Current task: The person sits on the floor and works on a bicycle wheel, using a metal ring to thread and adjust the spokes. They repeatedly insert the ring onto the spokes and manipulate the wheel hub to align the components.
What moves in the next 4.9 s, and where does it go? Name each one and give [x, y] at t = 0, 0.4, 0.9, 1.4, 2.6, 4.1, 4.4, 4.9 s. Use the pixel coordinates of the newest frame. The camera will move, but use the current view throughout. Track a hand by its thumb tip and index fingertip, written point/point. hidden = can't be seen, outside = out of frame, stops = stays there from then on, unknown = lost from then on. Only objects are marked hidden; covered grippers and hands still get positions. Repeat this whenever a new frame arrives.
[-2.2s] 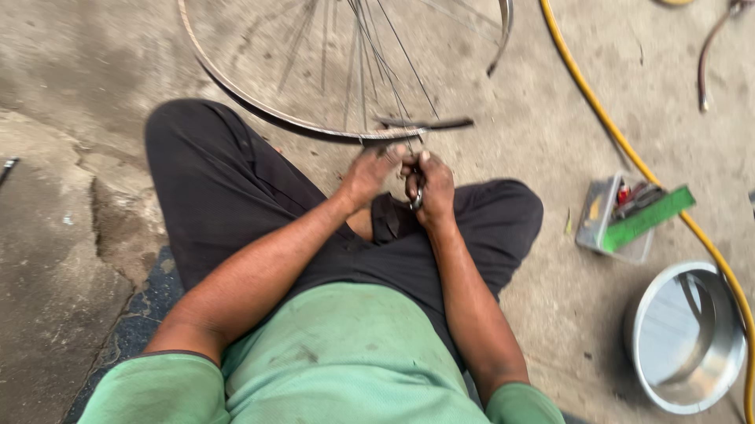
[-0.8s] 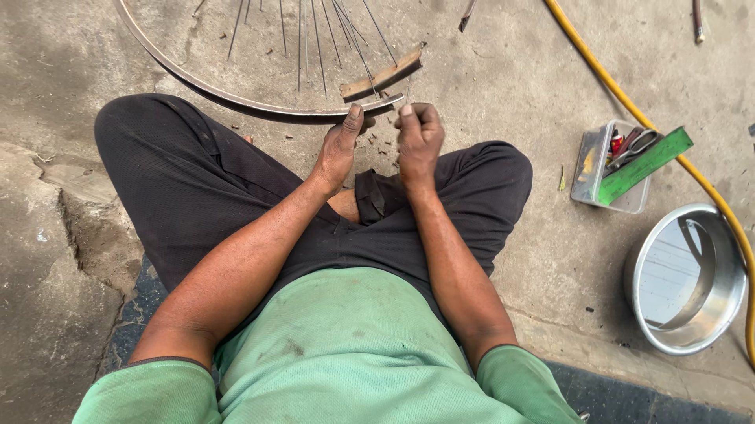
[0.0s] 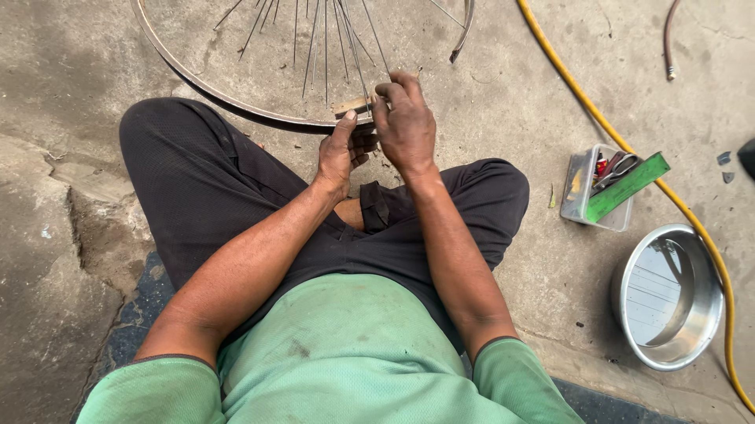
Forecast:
bicycle wheel hub with spokes: [333, 18] outside outside outside outside [321, 12] [320, 20] [308, 1]
large broken bicycle rim: [212, 97] [189, 89] [144, 47] [163, 39] [164, 46] [205, 73] [204, 71] [193, 42]
short rusty rim piece: [368, 104] [394, 88] [378, 104] [386, 106] [392, 115] [373, 105] [374, 104] [366, 113]
left hand: [350, 118]/[369, 133] [350, 115]/[363, 141] [349, 124]/[372, 131] [370, 145]/[372, 144] [364, 147]/[366, 151] [347, 116]/[360, 117] [344, 113]/[355, 116] [319, 85]/[293, 56]
right hand: [376, 98]/[381, 91] [356, 79]/[367, 75] [367, 95]/[372, 95] [370, 103]/[374, 101] [364, 103]/[372, 103] [376, 154]/[379, 150] [382, 123]/[373, 118] [383, 130]/[378, 136]

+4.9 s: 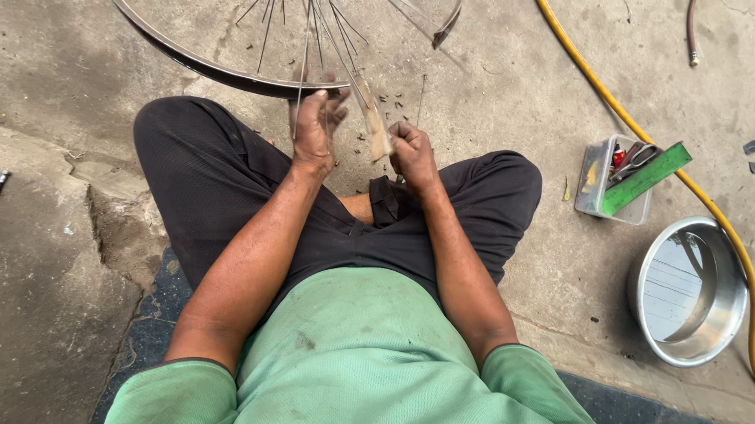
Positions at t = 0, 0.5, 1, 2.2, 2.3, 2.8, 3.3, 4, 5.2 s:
metal ring spoke wrench: hidden hidden hidden [399, 182] [398, 184] [401, 184] [421, 171] [409, 181] [420, 168]
bicycle wheel hub with spokes: [313, 12] [316, 18] [325, 14] outside outside outside outside outside [330, 49]
large broken bicycle rim: [195, 62] [202, 94] stops
short rusty rim piece: [373, 119] [379, 122] [392, 114] [358, 105] [353, 106] [361, 105] [392, 110] [397, 114] [400, 97]
left hand: [324, 94]/[301, 65] [342, 93]/[355, 102] [397, 160]/[354, 105] [320, 81]/[322, 65] [326, 87]/[318, 71] [364, 102]/[326, 42] [370, 133]/[344, 108] [364, 114]/[383, 99] [389, 112]/[379, 95]
right hand: [390, 135]/[385, 142] [389, 128]/[389, 142] [400, 126]/[398, 138] [380, 144]/[381, 159] [378, 146]/[381, 161] [388, 144]/[386, 158] [430, 122]/[425, 139] [415, 128]/[396, 138] [430, 142]/[419, 152]

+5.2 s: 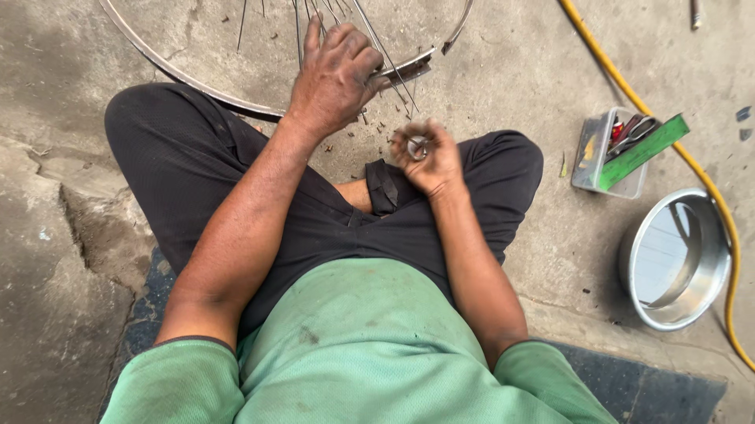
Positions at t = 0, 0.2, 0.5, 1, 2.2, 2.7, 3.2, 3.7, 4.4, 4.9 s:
metal ring spoke wrench: [418, 147] [394, 143] [394, 137] [372, 133] [389, 136] [387, 140] [384, 131] [378, 133] [374, 121] [372, 129]
right hand: [429, 119]/[417, 130] [395, 133]/[388, 123] [392, 129]/[389, 118] [370, 140]/[372, 113] [388, 131]/[379, 113] [389, 130]/[377, 114] [383, 145]/[381, 111] [391, 128]/[378, 132] [383, 127]/[375, 120] [375, 139]/[370, 123]

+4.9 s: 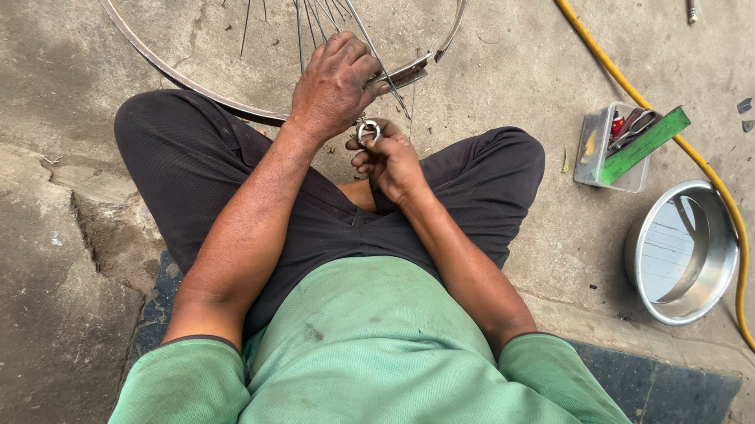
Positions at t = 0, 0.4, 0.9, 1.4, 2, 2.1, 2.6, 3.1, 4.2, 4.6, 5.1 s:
metal ring spoke wrench: [368, 132] [367, 131] [366, 126] [366, 132] [364, 131] [365, 131] [380, 130] [391, 125] [385, 136] [383, 140] [377, 139]
bicycle wheel hub with spokes: [320, 12] [320, 14] [319, 14] [317, 13] [312, 7] [308, 3] outside outside outside outside outside
short rusty rim piece: [399, 77] [398, 74] [398, 74] [399, 75] [398, 75] [398, 74] [370, 87] [375, 96] [364, 98] [360, 102] [357, 106]
left hand: [388, 91]/[372, 75] [385, 89]/[373, 72] [385, 88]/[372, 73] [385, 88]/[371, 74] [383, 88]/[371, 72] [381, 90]/[369, 71] [377, 104]/[362, 73] [389, 134]/[381, 132] [374, 145]/[388, 119] [372, 144]/[384, 125] [367, 145]/[383, 115]
right hand: [371, 141]/[366, 126] [372, 135]/[366, 125] [367, 131]/[371, 115] [372, 127]/[368, 114] [368, 133]/[371, 119] [370, 132]/[373, 115] [384, 129]/[391, 118] [396, 122]/[402, 111] [406, 115]/[385, 170] [401, 118]/[384, 164] [391, 132]/[382, 150]

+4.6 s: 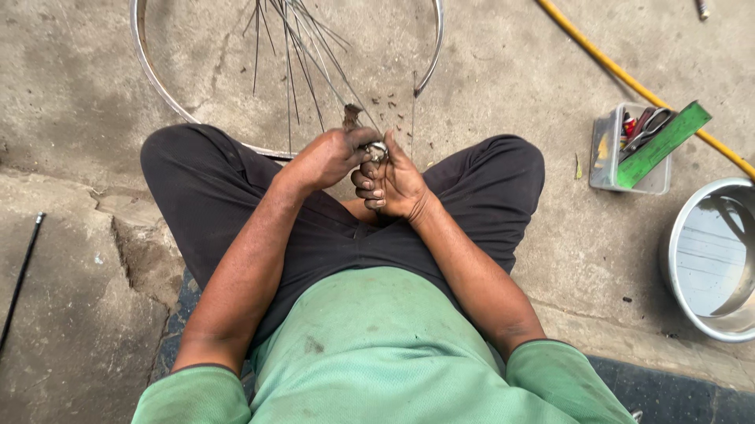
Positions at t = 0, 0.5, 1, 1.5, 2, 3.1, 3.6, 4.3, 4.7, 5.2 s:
metal ring spoke wrench: [376, 152] [372, 152] [379, 147] [395, 142] [418, 150] [420, 159] [418, 165] [424, 160] [428, 172] [434, 178]
bicycle wheel hub with spokes: [283, 9] outside outside outside [320, 118] [312, 118] [315, 120] [315, 114] stops
short rusty rim piece: [352, 119] [350, 123] [347, 123] [353, 112] [394, 140] [395, 145] [395, 148] [398, 142] [399, 148] [405, 152]
left hand: [366, 156]/[377, 138] [362, 157]/[375, 129] [388, 163]/[382, 127] [397, 177]/[385, 125] [415, 165]/[423, 138] [415, 175]/[426, 144] [409, 172]/[423, 153] [418, 171]/[427, 165] [417, 182]/[432, 163] [425, 187]/[435, 166]
right hand: [393, 131]/[379, 174] [385, 144]/[379, 162] [391, 143]/[386, 153] [393, 146]/[388, 147] [414, 147]/[408, 153] [419, 159]/[418, 170] [411, 174]/[414, 176] [456, 149]/[426, 195] [444, 152]/[425, 198] [449, 157]/[435, 194]

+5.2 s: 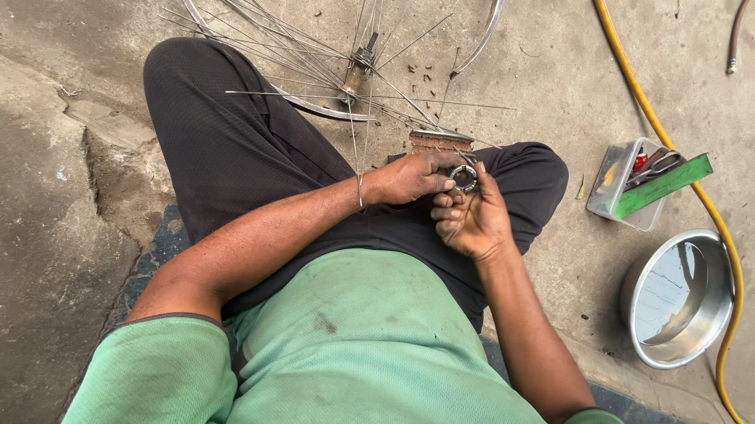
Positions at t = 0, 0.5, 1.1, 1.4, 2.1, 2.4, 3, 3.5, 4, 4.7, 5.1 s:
metal ring spoke wrench: [462, 178] [460, 189] [459, 186] [447, 189] [466, 200] [486, 190] [496, 190] [504, 190] [506, 193] [493, 194] [492, 174]
bicycle wheel hub with spokes: [359, 72] [363, 71] [358, 68] [346, 61] [356, 74] [348, 89] [345, 84] [344, 75] [337, 78] [351, 43] [356, 44]
short rusty rim piece: [440, 143] [441, 152] [446, 146] [447, 128] [478, 102] [460, 136] [453, 134] [449, 130] [446, 131] [476, 117] [475, 135]
left hand: [451, 185]/[465, 166] [446, 194]/[464, 174] [459, 190]/[480, 159] [446, 211]/[448, 165] [387, 70]/[375, 66] [388, 74]/[366, 70] [372, 109]/[367, 62] [365, 96]/[358, 39] [345, 81]/[339, 51] [362, 54]/[355, 6] [364, 53]/[367, 11]
right hand: [483, 161]/[462, 196] [478, 170]/[462, 209] [476, 174]/[457, 202] [458, 176]/[437, 193] [450, 197]/[459, 204] [478, 184]/[479, 183] [496, 193]/[502, 175] [538, 196]/[510, 176] [536, 197]/[511, 178] [506, 189]/[494, 178] [507, 171]/[497, 158]

